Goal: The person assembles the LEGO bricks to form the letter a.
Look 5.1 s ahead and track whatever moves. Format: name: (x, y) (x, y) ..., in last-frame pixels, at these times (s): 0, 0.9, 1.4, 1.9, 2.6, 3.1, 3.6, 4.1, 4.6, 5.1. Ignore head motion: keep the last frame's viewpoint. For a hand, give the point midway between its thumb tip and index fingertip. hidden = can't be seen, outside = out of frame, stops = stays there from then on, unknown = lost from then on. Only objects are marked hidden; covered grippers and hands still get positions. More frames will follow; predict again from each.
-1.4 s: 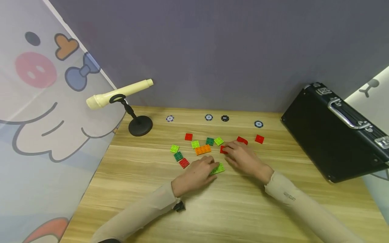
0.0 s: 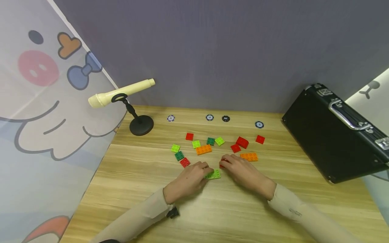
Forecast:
red square LEGO plate: (222, 165) (218, 174) stops
red square LEGO plate: (185, 162) (185, 162) (185, 162) (185, 162) (185, 162) (185, 162) (187, 166) (191, 168) (201, 174) (204, 175)
left hand: (211, 179) (210, 180) (210, 179) (209, 179) (210, 179) (206, 174) (185, 169) (191, 172) (202, 179) (205, 180)
right hand: (224, 170) (219, 181) stops

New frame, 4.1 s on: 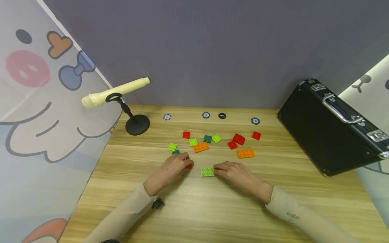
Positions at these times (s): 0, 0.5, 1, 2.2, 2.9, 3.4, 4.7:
red square LEGO plate: (189, 166) (198, 172) (202, 173) stops
lime green square LEGO plate: (216, 138) (216, 138) (216, 138) (216, 138) (216, 138) (216, 138) (217, 152)
left hand: (189, 170) (200, 177) stops
right hand: (217, 178) (217, 178) (217, 178) (217, 178) (216, 179) (219, 154) (217, 156)

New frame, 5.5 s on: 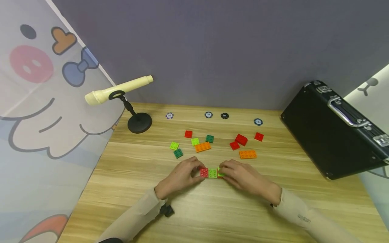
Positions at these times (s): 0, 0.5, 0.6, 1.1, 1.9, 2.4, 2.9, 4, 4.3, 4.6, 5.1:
dark green square LEGO plate: (210, 138) (210, 138) (210, 138) (210, 138) (210, 138) (210, 139) (214, 141) (217, 153) (213, 169) (208, 175) (204, 173)
right hand: (221, 180) (222, 181) (222, 180) (221, 180) (219, 174) (212, 143) (213, 144) (216, 157) (212, 173) (207, 182) (205, 181)

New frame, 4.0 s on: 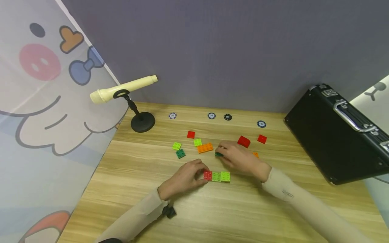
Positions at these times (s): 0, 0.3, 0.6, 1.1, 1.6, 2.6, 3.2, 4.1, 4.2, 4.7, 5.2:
dark green square LEGO plate: (219, 154) (214, 170) (209, 176) (206, 173) (206, 173) (209, 175) stops
red square LEGO plate: (262, 139) (262, 139) (262, 139) (262, 139) (262, 139) (262, 139) (261, 140) (251, 150) (244, 155) (226, 176) (226, 175)
right hand: (218, 158) (213, 174) (209, 183) (207, 182) (208, 181) (222, 174) (262, 143) (252, 154) (246, 159) (226, 184) (226, 184)

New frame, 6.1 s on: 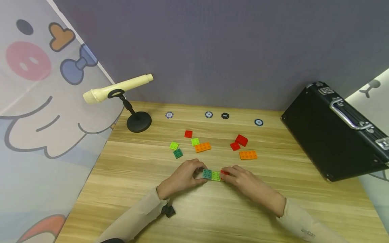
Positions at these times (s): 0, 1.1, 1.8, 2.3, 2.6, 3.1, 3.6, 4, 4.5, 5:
red square LEGO plate: hidden hidden hidden (219, 159) (210, 169) (207, 172) stops
right hand: (226, 182) (227, 158) (223, 159) (217, 168) (210, 178) (208, 180) stops

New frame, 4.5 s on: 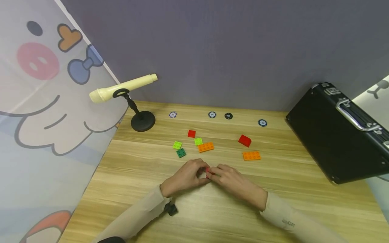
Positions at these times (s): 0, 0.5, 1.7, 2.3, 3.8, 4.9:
lime green square LEGO plate: (199, 141) (199, 141) (199, 141) (217, 141) (227, 161) (226, 175)
right hand: (212, 181) (211, 183) (202, 144) (221, 149) (230, 169) (227, 183)

